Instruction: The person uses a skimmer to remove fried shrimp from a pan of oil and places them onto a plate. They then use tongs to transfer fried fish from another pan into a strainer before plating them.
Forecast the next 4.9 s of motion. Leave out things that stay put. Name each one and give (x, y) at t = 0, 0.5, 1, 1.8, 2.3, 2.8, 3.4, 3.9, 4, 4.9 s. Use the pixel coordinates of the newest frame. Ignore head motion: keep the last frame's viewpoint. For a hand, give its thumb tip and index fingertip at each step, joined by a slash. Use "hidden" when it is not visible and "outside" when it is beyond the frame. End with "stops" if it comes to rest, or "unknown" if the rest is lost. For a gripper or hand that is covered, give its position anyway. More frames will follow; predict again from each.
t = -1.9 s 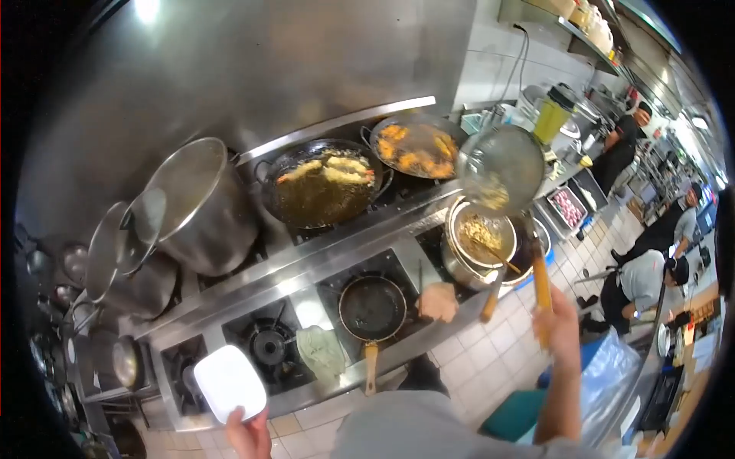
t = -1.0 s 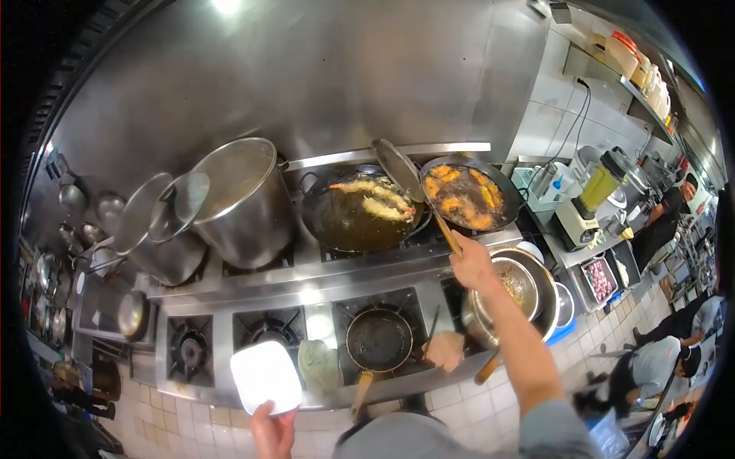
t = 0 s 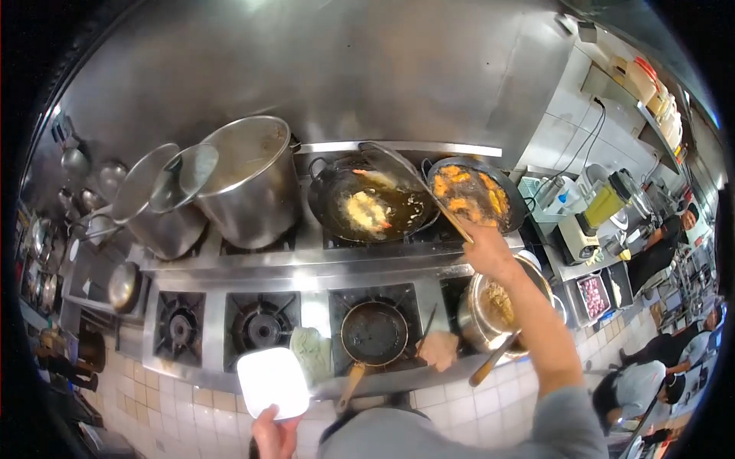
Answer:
white square bowl: (273, 383) (261, 376) (250, 380) (242, 384) (239, 376) (238, 378) (245, 374) (236, 376) stops
mesh skimmer with wooden handle: (404, 174) (402, 186) (395, 187) (394, 175) (404, 175) (391, 183) (389, 178) (378, 173) (371, 175) (402, 182)
battered fried shrimp: (377, 179) (372, 180) (364, 199) stops
left hand: (275, 408)/(271, 390) (259, 400)/(259, 385) (244, 403)/(243, 388) (233, 403)/(237, 385) (231, 397)/(235, 381) (230, 397)/(235, 382) (237, 393)/(241, 376) unknown
right hand: (470, 242)/(463, 223) (456, 257)/(452, 235) (455, 278)/(450, 248) (448, 252)/(443, 226) (461, 267)/(458, 240) (429, 280)/(430, 252) (392, 272)/(401, 252) (423, 236)/(420, 215) (428, 235)/(421, 215) (379, 266)/(388, 251)

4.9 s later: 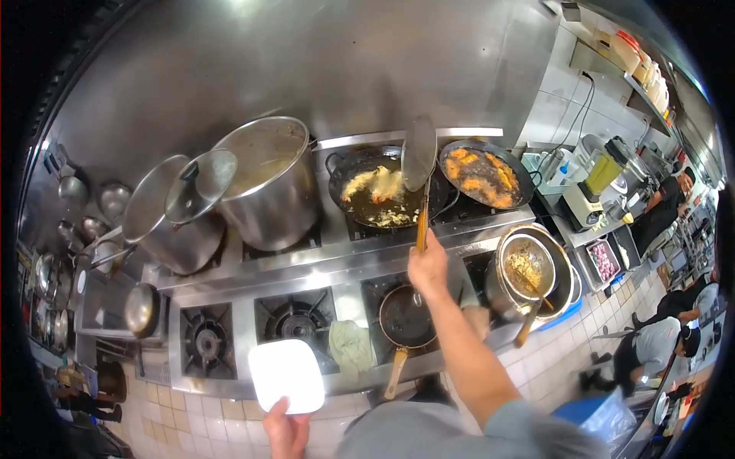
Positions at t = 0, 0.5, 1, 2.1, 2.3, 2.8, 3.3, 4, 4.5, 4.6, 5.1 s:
white square bowl: (286, 376) (285, 375) (262, 379) (267, 379) (264, 378) (251, 377) (295, 372) (410, 416) (383, 428) (368, 435) (267, 441)
mesh skimmer with wooden handle: (420, 168) (369, 173) (392, 174) (388, 188) stops
left hand: (283, 397)/(281, 378) (283, 399)/(281, 379) (263, 401)/(257, 382) (266, 401)/(264, 383) (264, 401)/(261, 383) (254, 401)/(250, 384) (293, 399)/(293, 382) (415, 442)/(404, 424) (385, 451)/(378, 432) (368, 458)/(363, 438) outside/(267, 447)
right hand: (418, 246)/(424, 231) (376, 254)/(381, 236) (402, 233)/(397, 237) (396, 245)/(397, 247) (405, 247)/(406, 250) (441, 337)/(437, 342) (442, 395)/(440, 383) (514, 411)/(513, 406) (483, 386)/(470, 388) (473, 343)/(454, 342) (433, 312)/(431, 307)

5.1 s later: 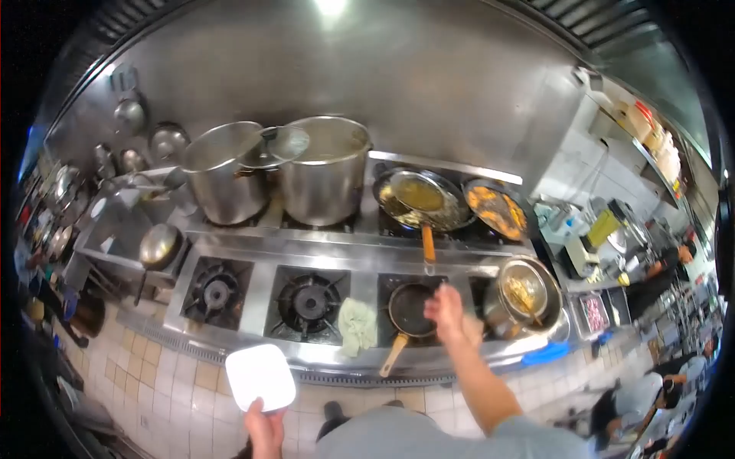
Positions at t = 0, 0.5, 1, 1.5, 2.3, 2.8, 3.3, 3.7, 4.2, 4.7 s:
white square bowl: (261, 378) (338, 371) (336, 379) (316, 375) (338, 379) (396, 359) (391, 354) (382, 335) (370, 337) (437, 322)
mesh skimmer with wooden handle: (419, 201) (419, 201) (419, 201) (419, 201) (426, 193) (458, 194) (433, 207) (421, 207) (538, 218) (552, 266)
left hand: (261, 400)/(257, 386) (326, 393)/(329, 379) (325, 397)/(334, 388) (307, 392)/(316, 381) (336, 397)/(331, 380) (395, 379)/(388, 365) (393, 372)/(384, 359) (376, 352)/(373, 341) (363, 353)/(364, 342) (431, 337)/(426, 326)
right hand: (444, 289)/(441, 289) (400, 410)/(398, 410) (407, 425)/(407, 421) (405, 383)/(401, 386) (451, 219)/(453, 228) (519, 244)/(521, 242) (483, 257)/(486, 260) (455, 246)/(458, 254) (560, 306)/(558, 304) (560, 359)/(569, 341)

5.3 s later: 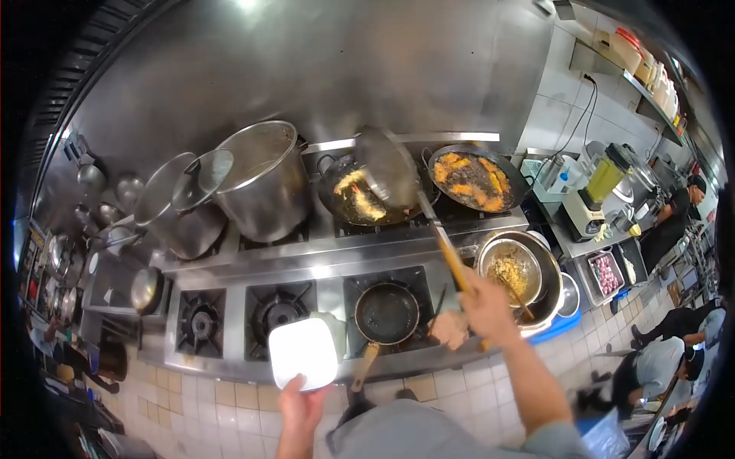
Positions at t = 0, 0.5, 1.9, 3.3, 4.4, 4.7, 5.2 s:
white square bowl: (303, 355) (249, 345) (239, 342) (365, 396) (303, 432) (289, 438) (303, 420)
mesh skimmer with wooden handle: (395, 178) (377, 171) (376, 188) (511, 274) stops
battered fried shrimp: (407, 194) (407, 194) (385, 187) (520, 268) stops
battered fried shrimp: (349, 180) (349, 180) (363, 169) (509, 245) stops
battered fried shrimp: (366, 204) (366, 204) (363, 181) (503, 267) stops
left hand: (301, 376)/(301, 360) (246, 363)/(248, 349) (233, 362)/(237, 349) (370, 420)/(365, 403) (310, 454)/(302, 437) (293, 458)/(290, 443) (287, 446)/(293, 423)
right hand: (464, 298)/(465, 273) (434, 275)/(436, 250) (380, 238)/(376, 246) (474, 380)/(469, 377) (437, 361)/(433, 363) (438, 360)/(433, 361) (545, 379)/(525, 379)

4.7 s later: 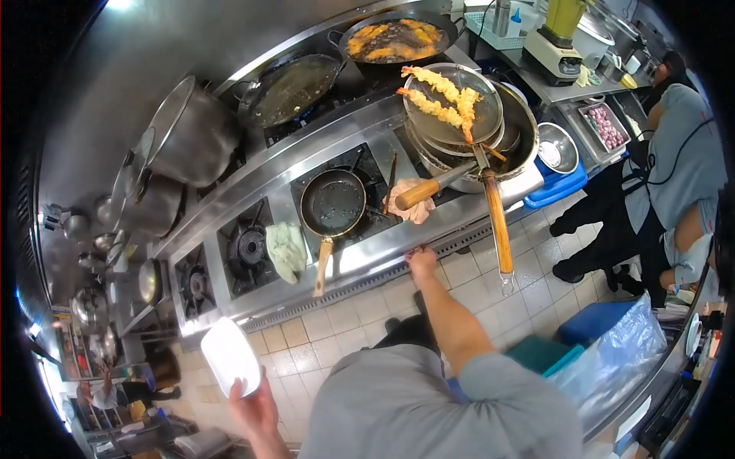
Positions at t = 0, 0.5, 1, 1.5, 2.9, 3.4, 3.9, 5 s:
white square bowl: (231, 358) (233, 335) (306, 234) (319, 206) (381, 150) (364, 159) (383, 128) (347, 167)
battered fried shrimp: (466, 108) (466, 108) (466, 108) (469, 103) (370, 145) (352, 154) (372, 120) (334, 154)
battered fried shrimp: (436, 83) (436, 83) (436, 83) (436, 83) (436, 83) (424, 77) (390, 87) (341, 163)
left hand: (234, 379)/(237, 364) (221, 365)/(229, 341) (296, 263)/(301, 245) (307, 221)/(312, 214) (369, 160)/(367, 154) (353, 170)/(350, 166) (371, 139)/(360, 137) (335, 181)/(332, 175)
right hand: (415, 242)/(411, 244) (533, 245)/(504, 247) (506, 129)/(517, 124) (497, 118)/(498, 109) (373, 74)/(362, 71) (413, 59)/(413, 54) (386, 57)/(384, 51) (401, 107)/(405, 102)

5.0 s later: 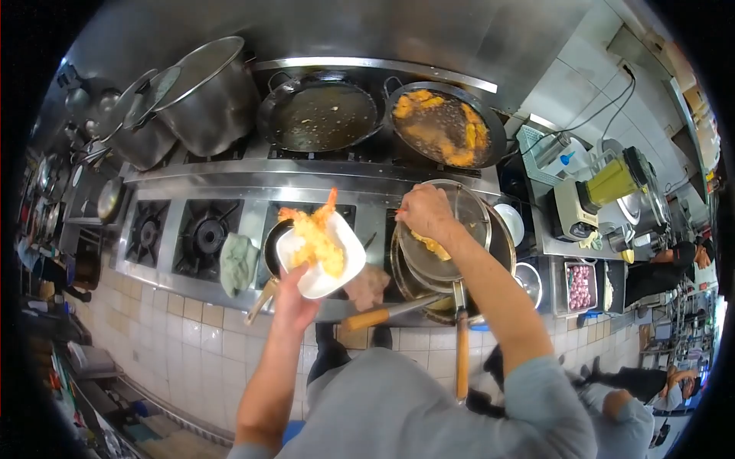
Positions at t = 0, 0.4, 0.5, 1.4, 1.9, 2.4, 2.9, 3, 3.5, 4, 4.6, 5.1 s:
white square bowl: (320, 252) (332, 238) (340, 233) (335, 250) (365, 301) (416, 432) outside outside outside outside outside outside
battered fried shrimp: (318, 224) (326, 206) (335, 201) (339, 204) (378, 257) (458, 434) outside outside outside outside outside hidden
battered fried shrimp: (318, 242) (330, 227) (338, 220) (333, 236) (362, 287) (420, 419) outside outside outside outside outside hidden
battered fried shrimp: (431, 244) (430, 215) (420, 202) (326, 244) (350, 294) (413, 413) outside outside outside outside outside hidden
left hand: (303, 265)/(305, 249) (320, 254)/(317, 233) (319, 242)/(322, 225) (289, 253)/(324, 238) (309, 294)/(353, 280) (407, 403)/(422, 409) outside outside outside outside outside outside
right hand: (401, 218)/(408, 214) (448, 209)/(455, 201) (447, 188)/(455, 180) (447, 234)/(449, 245) (437, 327)/(425, 301) outside/(431, 446) outside outside outside outside outside outside

